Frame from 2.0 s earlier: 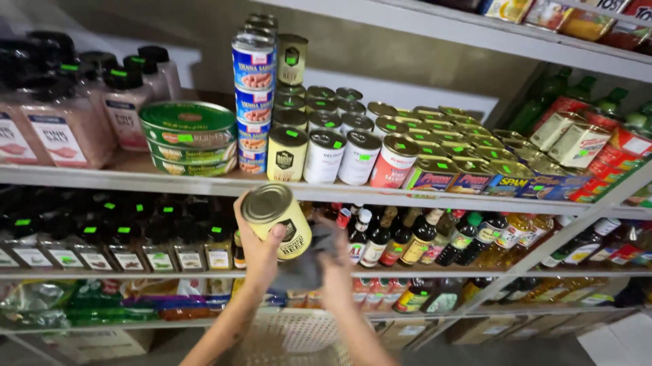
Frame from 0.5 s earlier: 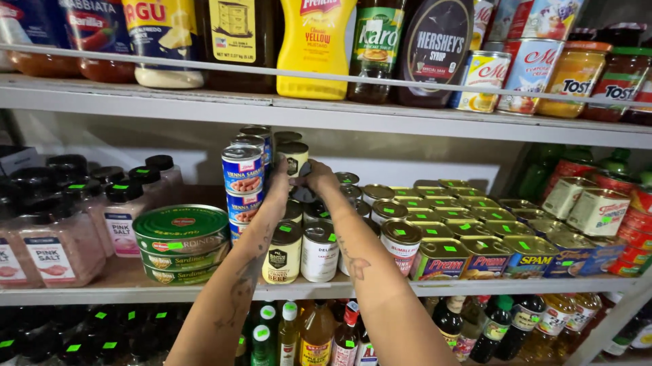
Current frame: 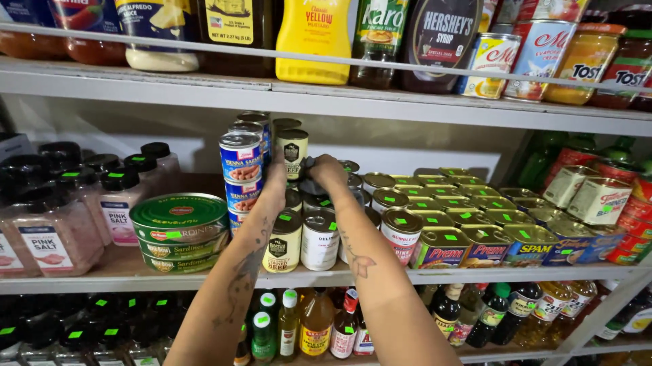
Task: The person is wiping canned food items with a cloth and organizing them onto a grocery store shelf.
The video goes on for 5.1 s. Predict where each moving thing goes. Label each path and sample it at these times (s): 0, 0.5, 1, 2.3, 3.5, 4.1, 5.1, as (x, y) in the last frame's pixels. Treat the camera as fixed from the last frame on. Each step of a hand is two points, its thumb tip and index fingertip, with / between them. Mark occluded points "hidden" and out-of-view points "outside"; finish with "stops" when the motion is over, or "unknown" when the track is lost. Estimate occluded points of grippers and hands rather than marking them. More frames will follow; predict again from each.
cream corned beef can: (291, 153) (290, 154) (283, 165) stops
gray cloth: (311, 181) (311, 185) (316, 191) outside outside outside outside
left hand: (279, 144)/(274, 153) (282, 146)/(272, 155) (306, 156)/(298, 150) outside outside outside outside
right hand: (315, 172)/(315, 169) (314, 176)/(313, 171) (317, 169)/(321, 168) outside outside outside outside

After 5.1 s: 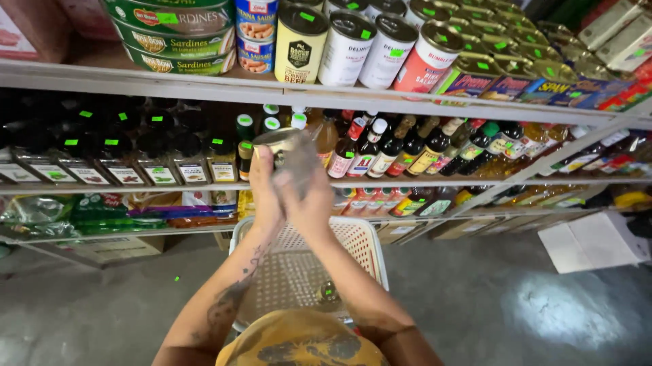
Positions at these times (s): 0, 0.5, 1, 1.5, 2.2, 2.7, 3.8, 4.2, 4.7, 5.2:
cream corned beef can: (278, 155) (292, 175) (312, 174) (313, 151) (314, 141) (325, 147) (381, 86) outside outside outside
gray cloth: (298, 166) (343, 151) (338, 144) (348, 164) (341, 170) (363, 161) (394, 140) (377, 23) outside outside
left hand: (263, 149)/(272, 147) (285, 189)/(284, 150) (287, 149)/(305, 142) (299, 142)/(301, 119) (298, 122)/(291, 124) (327, 140)/(308, 117) (395, 84)/(357, 4) outside outside outside
right hand: (281, 174)/(293, 159) (326, 152)/(351, 137) (322, 143)/(320, 137) (345, 144)/(345, 145) (329, 172)/(340, 149) (353, 143)/(354, 138) (351, 130)/(386, 81) outside outside outside

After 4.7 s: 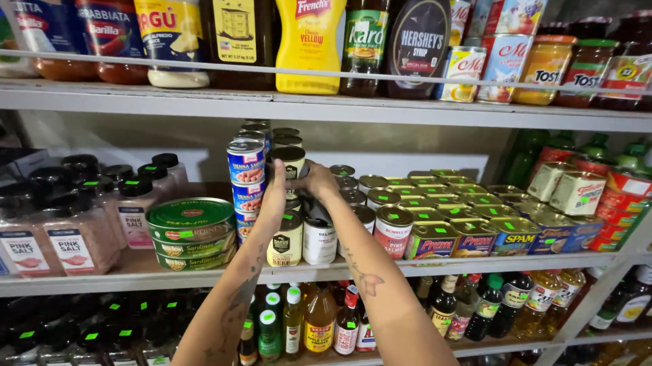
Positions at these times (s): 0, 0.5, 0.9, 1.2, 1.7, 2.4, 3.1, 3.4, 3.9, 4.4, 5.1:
cream corned beef can: outside outside outside outside outside outside outside outside (285, 331) (280, 332) (268, 313)
gray cloth: (311, 198) (312, 198) (315, 202) (316, 204) (366, 253) outside outside (351, 352) (331, 310) (311, 317) (297, 324)
left hand: (279, 156)/(276, 166) (303, 182)/(285, 179) (286, 163)/(286, 175) (287, 162)/(287, 177) (353, 274)/(343, 233) outside outside outside/(320, 353) (303, 340)/(275, 309) (265, 311)/(265, 306) (279, 305)/(264, 293)
right hand: (284, 187)/(298, 169) (301, 183)/(308, 175) (300, 186)/(306, 177) (304, 186)/(310, 177) (354, 245)/(356, 230) outside outside (344, 339)/(344, 333) (331, 287)/(337, 275) (296, 308)/(307, 289) (281, 325)/(300, 306)

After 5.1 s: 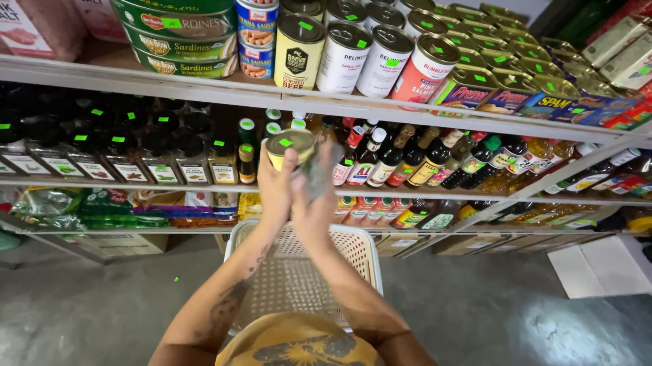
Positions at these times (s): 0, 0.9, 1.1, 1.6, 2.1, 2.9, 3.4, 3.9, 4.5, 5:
cream corned beef can: (290, 159) (307, 154) (303, 163) (303, 171) (305, 181) (305, 177) (300, 181) (300, 168) (293, 158) (322, 185)
gray cloth: (317, 173) (345, 170) (335, 176) (319, 195) (336, 154) (319, 171) (335, 152) (332, 145) (319, 171) (331, 141)
left hand: (300, 152)/(279, 135) (326, 174)/(292, 133) (296, 158)/(297, 146) (290, 148)/(289, 134) (294, 153)/(295, 146) (329, 205)/(304, 150) (297, 154)/(287, 140) (282, 137)/(285, 130) (294, 153)/(276, 137) (336, 230)/(316, 159)
right hand: (301, 171)/(320, 155) (334, 155)/(339, 152) (316, 172)/(329, 143) (337, 156)/(326, 160) (328, 149)/(328, 129) (303, 182)/(311, 142) (327, 142)/(326, 129) (336, 134)/(333, 136) (322, 175)/(326, 166) (325, 148)/(328, 130)

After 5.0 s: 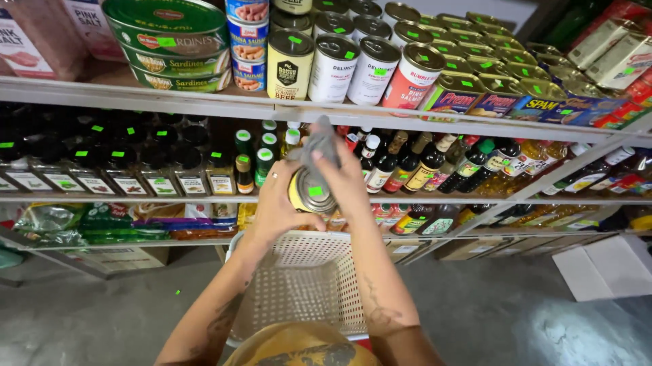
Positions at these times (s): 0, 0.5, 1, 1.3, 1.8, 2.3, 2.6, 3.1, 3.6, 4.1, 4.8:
cream corned beef can: (312, 190) (291, 180) (276, 167) (302, 122) outside outside outside stops
gray cloth: (320, 148) (323, 149) (321, 173) (325, 171) (348, 70) (335, 58) (334, 58) (331, 62) (331, 63) (332, 67) (344, 87)
left hand: (329, 234)/(306, 166) (265, 157)/(278, 146) (246, 140)/(254, 136) (309, 128)/(284, 83) (294, 13)/outside (292, 30)/outside (286, 27)/outside (294, 31)/outside (295, 34)/(276, 3) (296, 44)/(276, 5) (294, 71)/(277, 31)
right hand: (313, 155)/(317, 138) (320, 153)/(334, 128) (319, 181)/(310, 156) (291, 171)/(315, 132) (301, 27)/outside (299, 18)/(315, 6) (317, 20)/(320, 2) (312, 23)/outside (314, 27)/(315, 8) (314, 26)/(314, 7) (330, 62)/(331, 53)

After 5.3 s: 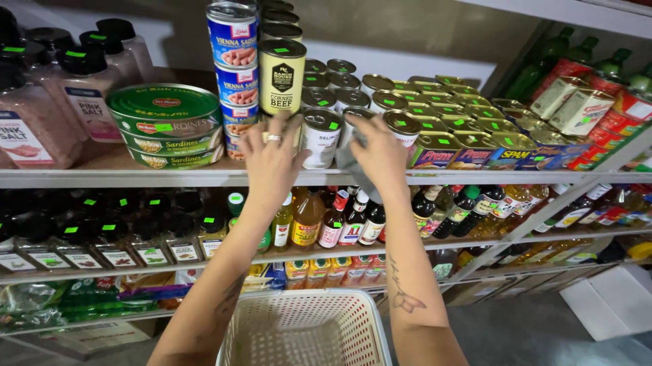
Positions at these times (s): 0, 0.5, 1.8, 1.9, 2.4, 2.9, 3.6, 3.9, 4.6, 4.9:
cream corned beef can: (281, 77) (281, 77) (281, 77) (281, 77) (281, 77) (291, 79) (290, 87) hidden hidden hidden
gray cloth: (354, 163) (373, 160) (343, 154) (344, 154) (342, 159) (322, 165) (334, 199) (337, 255) (387, 331) (392, 355)
white plastic basket: (303, 331) (303, 331) (303, 331) (303, 331) (303, 331) (303, 331) (303, 331) (303, 331) (297, 352) (288, 344)
left hand: (305, 152)/(299, 119) (330, 148)/(333, 119) (293, 155)/(287, 124) (292, 154)/(287, 128) (294, 150)/(285, 121) (301, 138)/(277, 101) (307, 210)/(318, 170) (320, 261)/(330, 231) outside outside
right hand: (351, 145)/(345, 125) (364, 144)/(362, 121) (339, 146)/(336, 130) (334, 148)/(333, 136) (336, 144)/(334, 131) (307, 134)/(305, 96) (326, 173)/(322, 153) (331, 229)/(326, 222) (382, 322)/(391, 309) (392, 339)/(392, 334)

